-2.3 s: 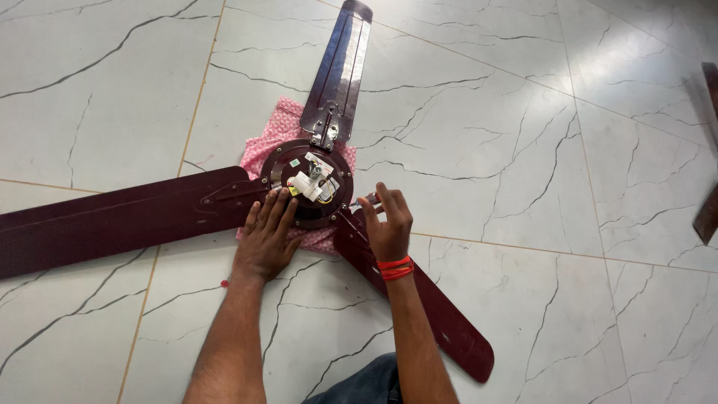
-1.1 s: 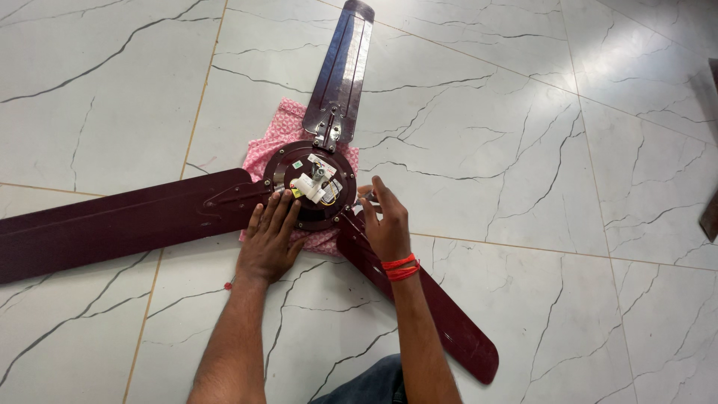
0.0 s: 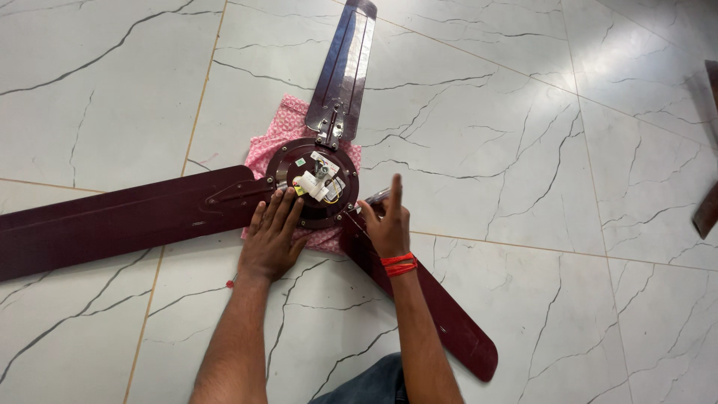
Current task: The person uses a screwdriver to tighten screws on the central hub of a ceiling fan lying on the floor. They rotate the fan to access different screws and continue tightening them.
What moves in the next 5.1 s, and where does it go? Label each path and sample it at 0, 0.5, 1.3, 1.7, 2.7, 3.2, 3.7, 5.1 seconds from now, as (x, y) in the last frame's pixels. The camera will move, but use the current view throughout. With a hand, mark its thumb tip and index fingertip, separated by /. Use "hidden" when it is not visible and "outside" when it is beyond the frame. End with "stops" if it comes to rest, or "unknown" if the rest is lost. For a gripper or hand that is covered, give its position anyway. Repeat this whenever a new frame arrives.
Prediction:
clear screwdriver with red cap: (376, 199) (390, 196) (372, 199) (371, 199) (370, 198) (377, 200) (372, 206) (362, 211)
right hand: (362, 202)/(401, 171) (381, 197)/(410, 171) (362, 199)/(378, 181) (363, 199)/(380, 181) (359, 194)/(367, 200) (363, 200)/(378, 201) (355, 197)/(367, 203) (344, 208)/(362, 220)

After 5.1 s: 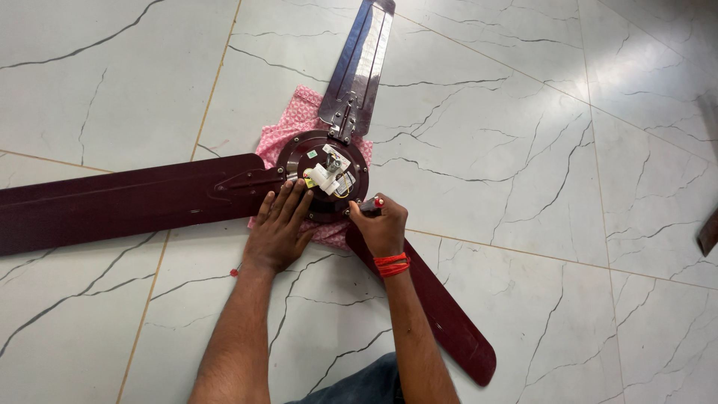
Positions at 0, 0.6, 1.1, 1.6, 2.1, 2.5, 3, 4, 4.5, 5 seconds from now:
clear screwdriver with red cap: (369, 206) (395, 198) (431, 232) (405, 202) (405, 200) (405, 209) (421, 209) (398, 221) (399, 219) (415, 209)
left hand: (315, 232)/(308, 191) (316, 232)/(309, 189) (316, 233)/(309, 190) (317, 238)/(310, 198) (282, 229)/(277, 219) (353, 256)/(350, 249) (371, 274)/(376, 276) (375, 268)/(350, 235) (383, 277)/(369, 240) (361, 261)/(365, 259)
right hand: (351, 203)/(368, 216) (381, 192)/(396, 187) (436, 220)/(425, 218) (404, 200)/(407, 196) (402, 198)/(424, 188) (397, 209)/(420, 194) (415, 205)/(431, 203) (392, 218)/(394, 209) (392, 217)/(395, 210) (402, 206)/(407, 207)

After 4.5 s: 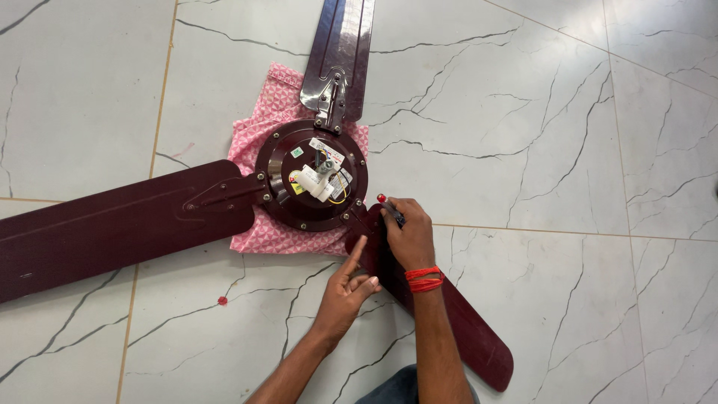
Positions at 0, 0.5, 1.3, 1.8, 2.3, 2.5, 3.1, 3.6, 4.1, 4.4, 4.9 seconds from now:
clear screwdriver with red cap: (393, 211) (412, 204) (390, 211) (378, 217) (375, 215) (374, 213) (362, 214) (355, 215) (359, 213) stops
left hand: (378, 282)/(360, 237) (352, 263)/(356, 256) (366, 259)/(371, 275) (366, 260)/(375, 274) (363, 259)/(372, 272) (362, 257)/(365, 274) (349, 249)/(346, 237) (342, 246)/(341, 237) (340, 246)/(345, 240) stops
right hand: (384, 210)/(388, 200) (397, 201)/(402, 201) (384, 211)/(388, 203) (366, 217)/(375, 205) (364, 216)/(371, 199) (363, 216)/(372, 197) (359, 219)/(375, 196) (356, 217)/(361, 203) (353, 215)/(366, 206) (353, 218)/(360, 202) (357, 215)/(373, 198)

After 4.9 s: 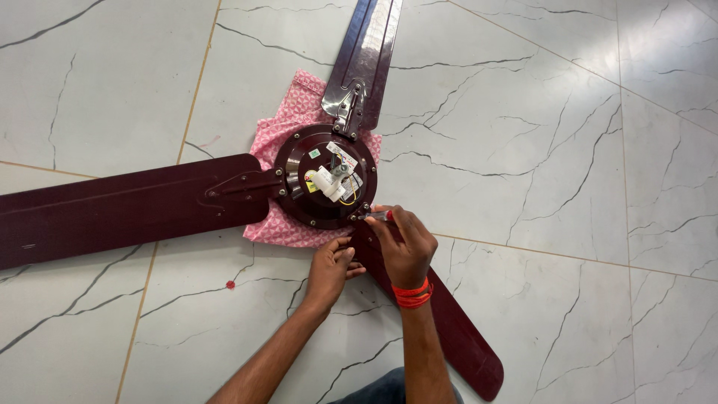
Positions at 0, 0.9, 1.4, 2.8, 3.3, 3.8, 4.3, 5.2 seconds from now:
clear screwdriver with red cap: (376, 215) (389, 207) (387, 201) (392, 199) (386, 201) stops
left hand: (352, 248)/(357, 242) (353, 247)/(360, 243) (354, 253)/(360, 253) (357, 256)/(346, 213) stops
right hand: (372, 217)/(389, 202) (394, 210)/(407, 187) (375, 198)/(391, 186) (386, 199)/(410, 178) (381, 206)/(395, 183) (388, 205)/(391, 186) stops

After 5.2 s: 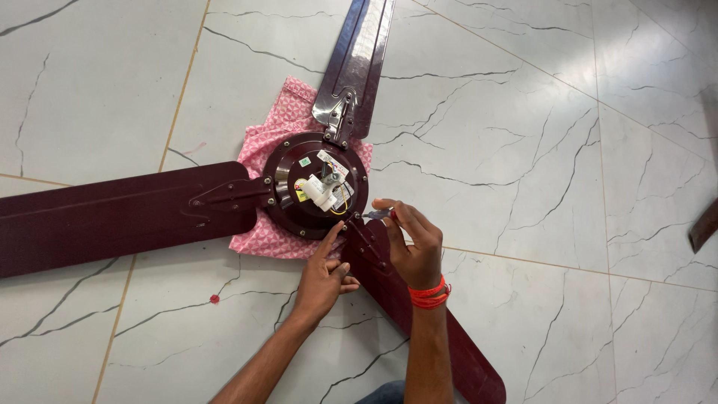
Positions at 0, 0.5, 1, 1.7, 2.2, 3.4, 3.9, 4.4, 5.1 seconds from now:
clear screwdriver with red cap: (378, 213) (381, 215) (382, 212) (386, 215) (383, 213) (400, 219) (381, 228) (349, 219) (329, 194)
left hand: (348, 266)/(337, 222) (349, 266)/(337, 223) (347, 267)/(337, 223) (347, 266)/(338, 222) (348, 266)/(336, 223) (350, 274)/(334, 224) (258, 245)/(256, 226) (235, 252)/(226, 155) (188, 214)/(234, 164)
right hand: (385, 216)/(388, 197) (372, 211)/(390, 205) (383, 212)/(391, 192) (385, 204)/(400, 205) (384, 214)/(391, 186) (396, 212)/(425, 199) (383, 223)/(411, 204) (349, 212)/(379, 191) (328, 201)/(345, 176)

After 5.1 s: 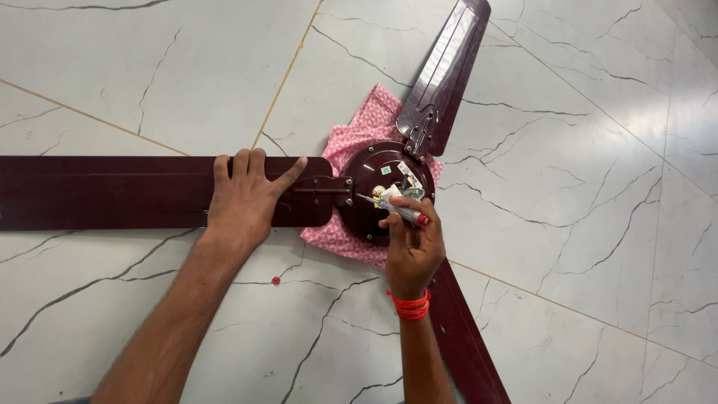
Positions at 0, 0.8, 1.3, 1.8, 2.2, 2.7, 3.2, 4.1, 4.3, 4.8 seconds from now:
clear screwdriver with red cap: (396, 209) (381, 210) (379, 210) (383, 192) (371, 194) (360, 203) stops
left hand: (252, 203)/(302, 163) (256, 203)/(301, 159) (256, 206)/(301, 160) (264, 212)/(300, 159) (267, 209)/(301, 158) (268, 206)/(302, 157) (267, 206)/(300, 157) (266, 208)/(299, 156) (268, 208)/(300, 157) (265, 213)/(299, 158)
right hand: (394, 215)/(415, 194) (381, 215)/(400, 200) (376, 215)/(394, 200) (380, 194)/(401, 171) (367, 190)/(387, 174) (365, 206)/(386, 209) (370, 209)/(380, 212) (363, 202)/(374, 218) (377, 218)/(378, 216) (359, 201)/(369, 216)

